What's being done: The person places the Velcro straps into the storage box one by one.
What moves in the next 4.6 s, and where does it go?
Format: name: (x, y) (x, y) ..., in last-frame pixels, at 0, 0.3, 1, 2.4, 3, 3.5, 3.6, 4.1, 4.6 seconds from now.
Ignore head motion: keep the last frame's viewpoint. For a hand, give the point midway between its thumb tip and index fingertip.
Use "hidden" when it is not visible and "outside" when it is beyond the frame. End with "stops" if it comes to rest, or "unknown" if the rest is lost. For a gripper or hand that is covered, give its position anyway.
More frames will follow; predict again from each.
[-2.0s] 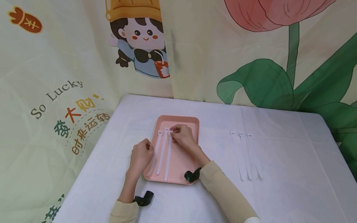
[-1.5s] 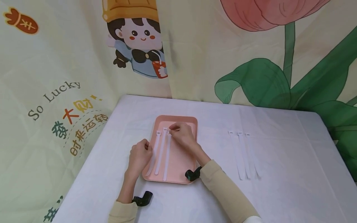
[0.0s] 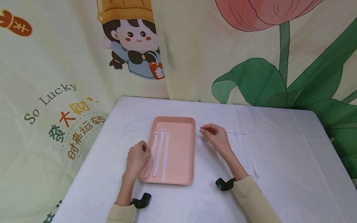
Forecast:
white Velcro strap: (240, 147) (240, 147) (240, 147) (241, 155) (241, 155) (241, 155) (241, 155) (241, 155) (245, 155)
right hand: (191, 129) (207, 127) (230, 120) (228, 127) (228, 131) (230, 131) (230, 130) (232, 129) (233, 127)

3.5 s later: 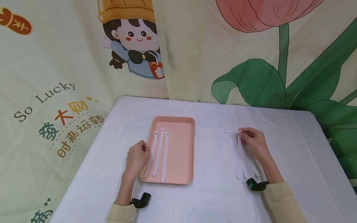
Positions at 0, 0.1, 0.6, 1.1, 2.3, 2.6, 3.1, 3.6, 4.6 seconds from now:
white Velcro strap: (242, 155) (242, 155) (242, 154) (244, 154) (233, 154) (226, 153) (213, 152) (203, 151) (182, 150)
right hand: (229, 131) (230, 130) (231, 129) (232, 127) (222, 124) (216, 123) (204, 121) (195, 121) (174, 123)

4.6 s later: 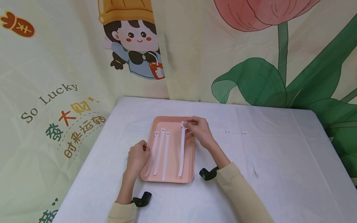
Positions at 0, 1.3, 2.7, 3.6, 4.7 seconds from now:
white Velcro strap: (182, 149) (174, 151) stops
right hand: (175, 122) (164, 128) (171, 124) (198, 126) (219, 120)

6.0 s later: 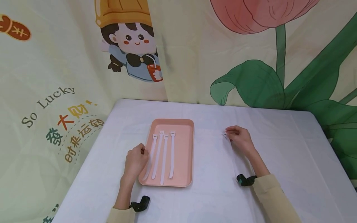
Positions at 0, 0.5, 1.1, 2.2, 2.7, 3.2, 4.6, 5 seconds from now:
white Velcro strap: (233, 157) (232, 157) (233, 156) (218, 151) (209, 149) (201, 148) (180, 156) (179, 158)
right hand: (217, 131) (217, 131) (217, 130) (209, 123) (200, 120) (192, 119) (173, 131) (171, 133)

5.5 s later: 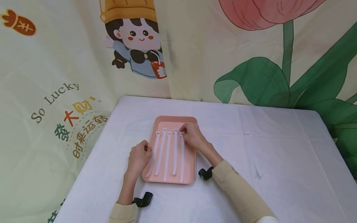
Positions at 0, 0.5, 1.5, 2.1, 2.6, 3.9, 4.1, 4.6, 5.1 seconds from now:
right hand: (173, 131) (173, 131) (185, 128) (205, 127) (226, 127) (239, 127) (239, 129) stops

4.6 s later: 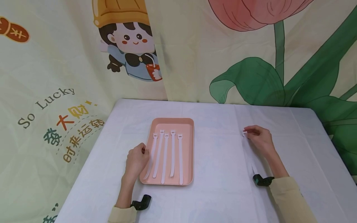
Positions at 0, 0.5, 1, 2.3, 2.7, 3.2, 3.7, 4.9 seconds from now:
white Velcro strap: (250, 155) (250, 155) (243, 154) (212, 152) (202, 150) (191, 149) (187, 150) (187, 150)
right hand: (236, 131) (235, 131) (231, 127) (207, 123) (194, 122) (182, 122) (175, 125) (173, 129)

